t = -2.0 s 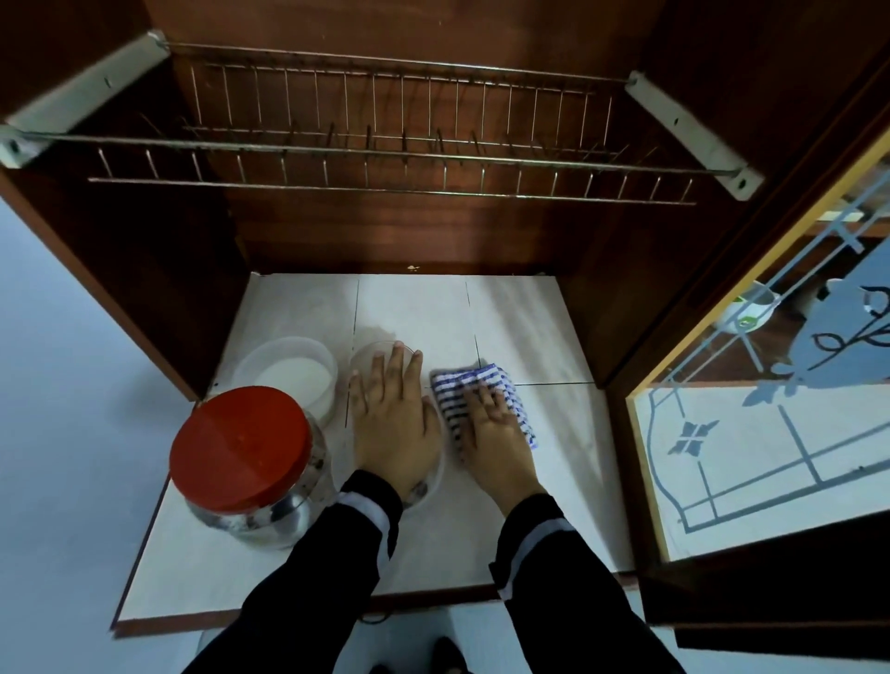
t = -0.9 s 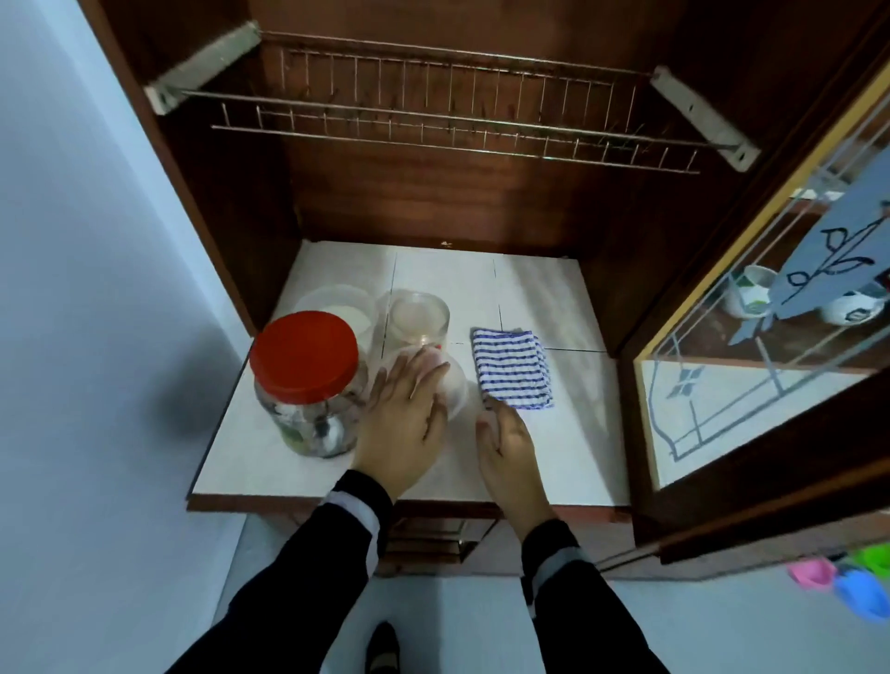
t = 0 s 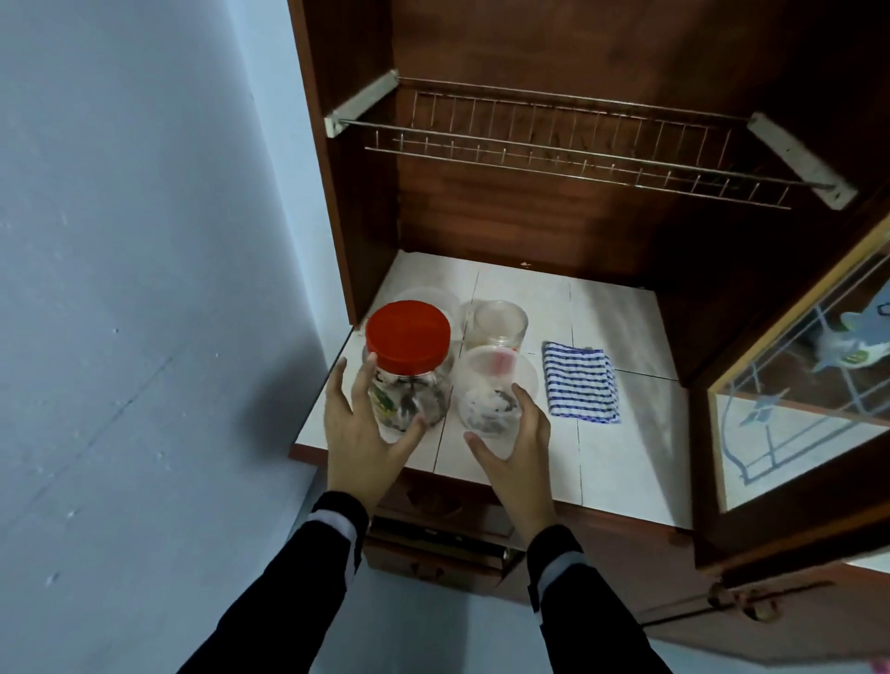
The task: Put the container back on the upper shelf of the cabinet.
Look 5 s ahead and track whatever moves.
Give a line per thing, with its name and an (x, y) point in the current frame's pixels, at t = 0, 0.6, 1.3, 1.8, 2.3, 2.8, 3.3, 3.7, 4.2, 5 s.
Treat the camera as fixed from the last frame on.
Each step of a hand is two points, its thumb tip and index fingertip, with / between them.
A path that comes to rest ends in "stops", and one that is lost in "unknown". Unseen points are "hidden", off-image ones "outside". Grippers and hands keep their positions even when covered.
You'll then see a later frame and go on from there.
large clear jar with red lid: (409, 364) (409, 359) (458, 422) (598, 608) outside outside outside outside outside outside
nearly empty clear plastic tub: (495, 391) (489, 388) (556, 495) outside outside outside outside outside outside outside
left hand: (425, 412)/(370, 354) (419, 400)/(381, 329) (458, 487)/(433, 404) outside/(590, 609) outside outside outside outside outside outside
right hand: (470, 435)/(511, 388) (456, 408)/(500, 379) (506, 515)/(570, 500) outside outside outside outside outside outside outside

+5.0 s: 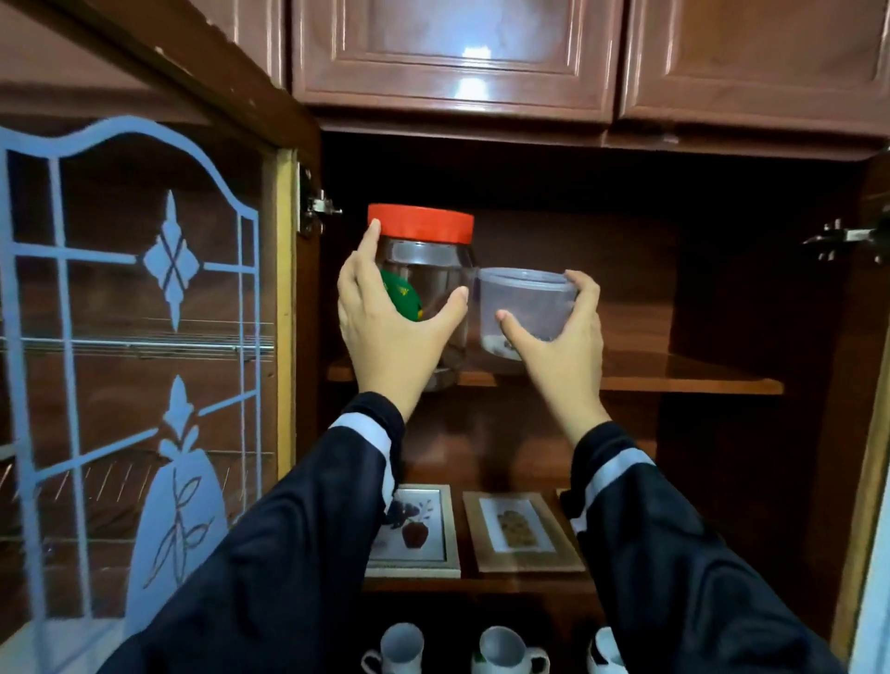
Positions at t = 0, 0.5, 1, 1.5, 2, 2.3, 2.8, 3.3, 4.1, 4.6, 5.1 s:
nearly empty clear plastic tub: (526, 314) (506, 319) (500, 329) (502, 331) (503, 331) (505, 331) stops
left hand: (460, 290)/(372, 224) (449, 282)/(373, 230) (441, 284)/(369, 237) (439, 347)/(367, 298) (435, 345)/(366, 302) (437, 343)/(369, 302) (435, 345)/(369, 301) (434, 345)/(369, 302) (435, 348)/(368, 306) (439, 432)/(399, 384) (434, 590)/(409, 533)
right hand: (502, 314)/(565, 273) (486, 314)/(537, 280) (480, 325)/(528, 290) (475, 341)/(555, 294) (473, 348)/(560, 301) (471, 348)/(560, 303) (474, 349)/(556, 309) (478, 349)/(554, 310) (478, 347)/(559, 307) (489, 413)/(528, 364) (486, 581)/(517, 531)

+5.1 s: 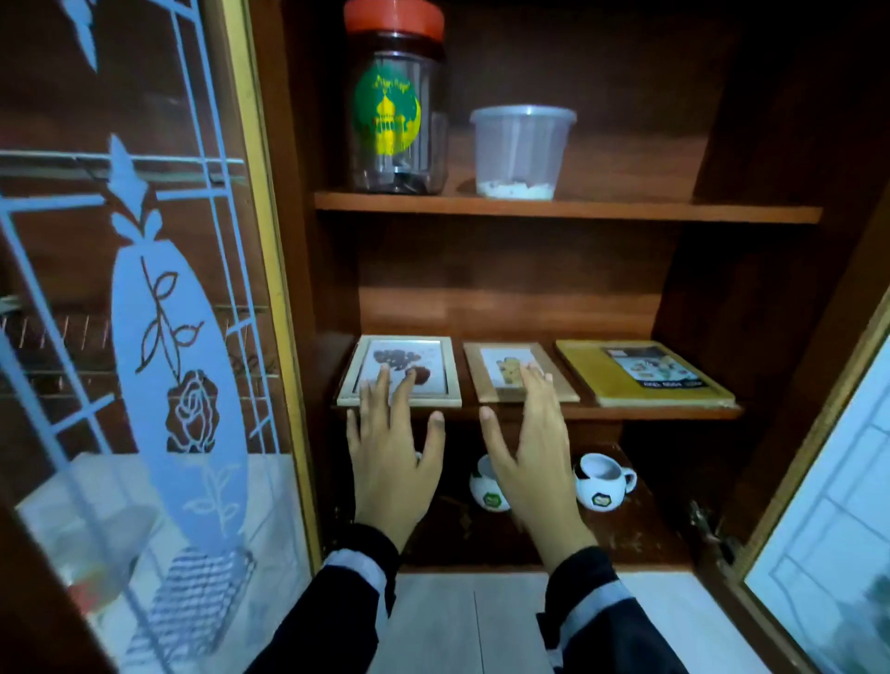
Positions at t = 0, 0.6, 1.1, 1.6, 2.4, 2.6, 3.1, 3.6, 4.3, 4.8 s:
clear plastic tub of white powder: (76, 539) (76, 539) (76, 539) (76, 539) (76, 539) (76, 539) (76, 539) (76, 539) outside outside
left hand: (437, 412)/(412, 368) (432, 612)/(407, 550) outside outside outside outside outside outside outside outside
right hand: (487, 404)/(519, 365) (478, 620)/(504, 559) outside outside outside outside outside/(23, 620) outside/(72, 558) (30, 593)/(83, 544) (24, 606)/(80, 557)

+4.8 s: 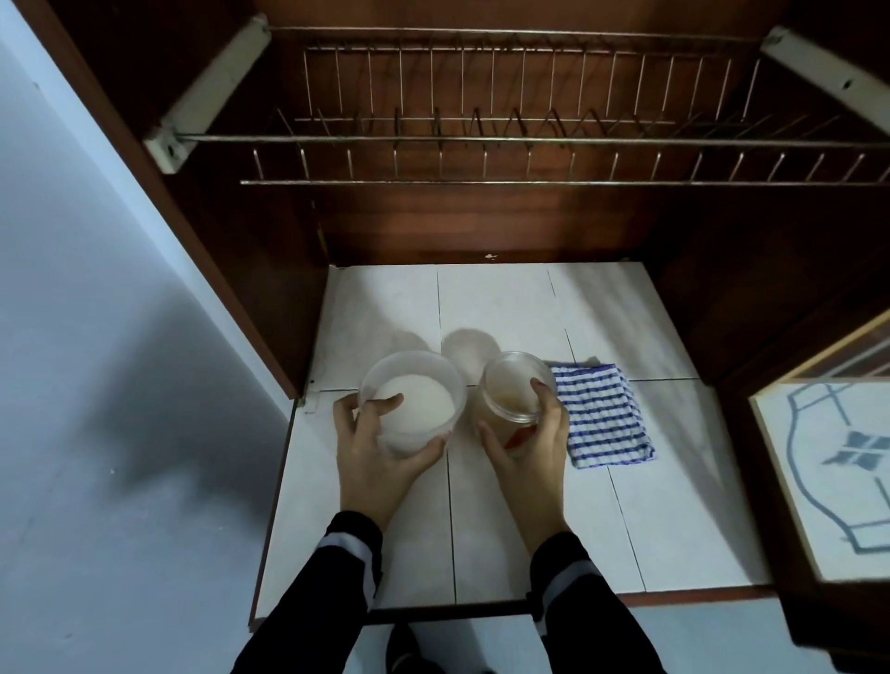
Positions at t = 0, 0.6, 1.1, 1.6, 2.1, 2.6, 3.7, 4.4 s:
clear plastic tub of white powder: (413, 399) (473, 456) (512, 547) outside outside outside outside outside
small clear jar with orange label: (515, 396) (575, 439) (629, 525) outside outside outside outside outside
left hand: (443, 438)/(398, 401) (517, 504)/(459, 460) (566, 605)/(507, 566) outside outside outside outside outside
right hand: (481, 422)/(534, 379) (548, 476)/(601, 426) (603, 577)/(663, 516) outside outside outside outside outside

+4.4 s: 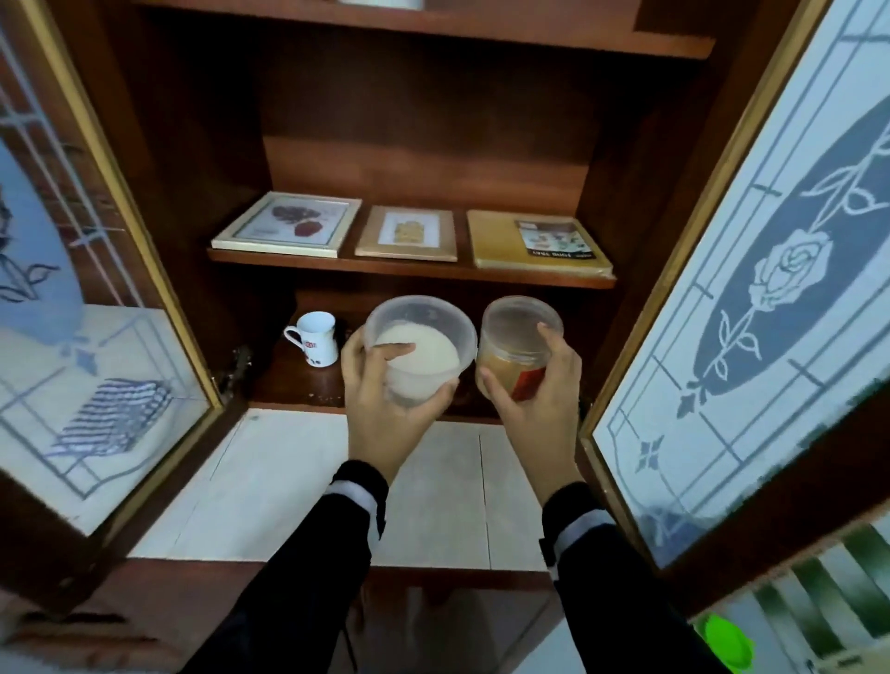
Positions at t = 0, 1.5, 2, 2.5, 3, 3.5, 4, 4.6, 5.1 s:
clear plastic tub of white powder: (419, 347) outside outside outside outside outside outside stops
small clear jar with orange label: (517, 346) outside outside outside outside outside stops
left hand: (451, 380)/(410, 347) outside outside outside outside outside outside outside outside
right hand: (485, 372)/(539, 326) outside outside outside outside outside outside outside outside

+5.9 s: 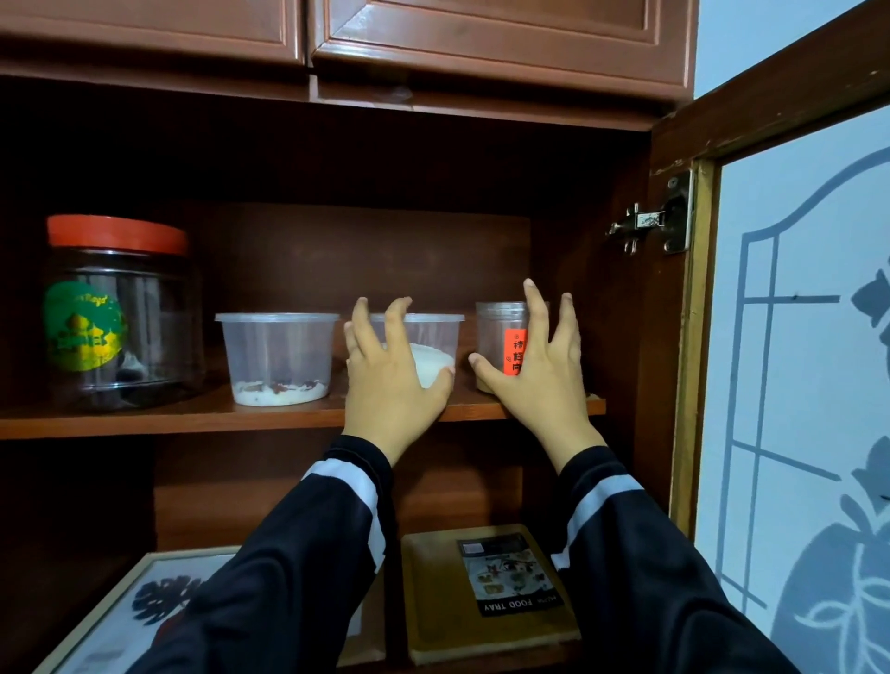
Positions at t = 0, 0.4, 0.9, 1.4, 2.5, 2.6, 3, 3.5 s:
clear plastic tub of white powder: (416, 354) (416, 354) (416, 354) (416, 354) (398, 354) stops
left hand: (448, 364)/(407, 298) (385, 374)/(365, 310) (298, 389)/(294, 321) (295, 393)/(289, 328) (298, 393)/(285, 327) (297, 392)/(284, 326) (297, 392)/(283, 326) (423, 403)/(412, 333)
right hand: (473, 355)/(534, 279) (421, 361)/(464, 290) (372, 370)/(400, 299) (379, 379)/(396, 296) (370, 373)/(395, 306) (370, 372)/(394, 307) (378, 370)/(402, 301) (469, 372)/(514, 321)

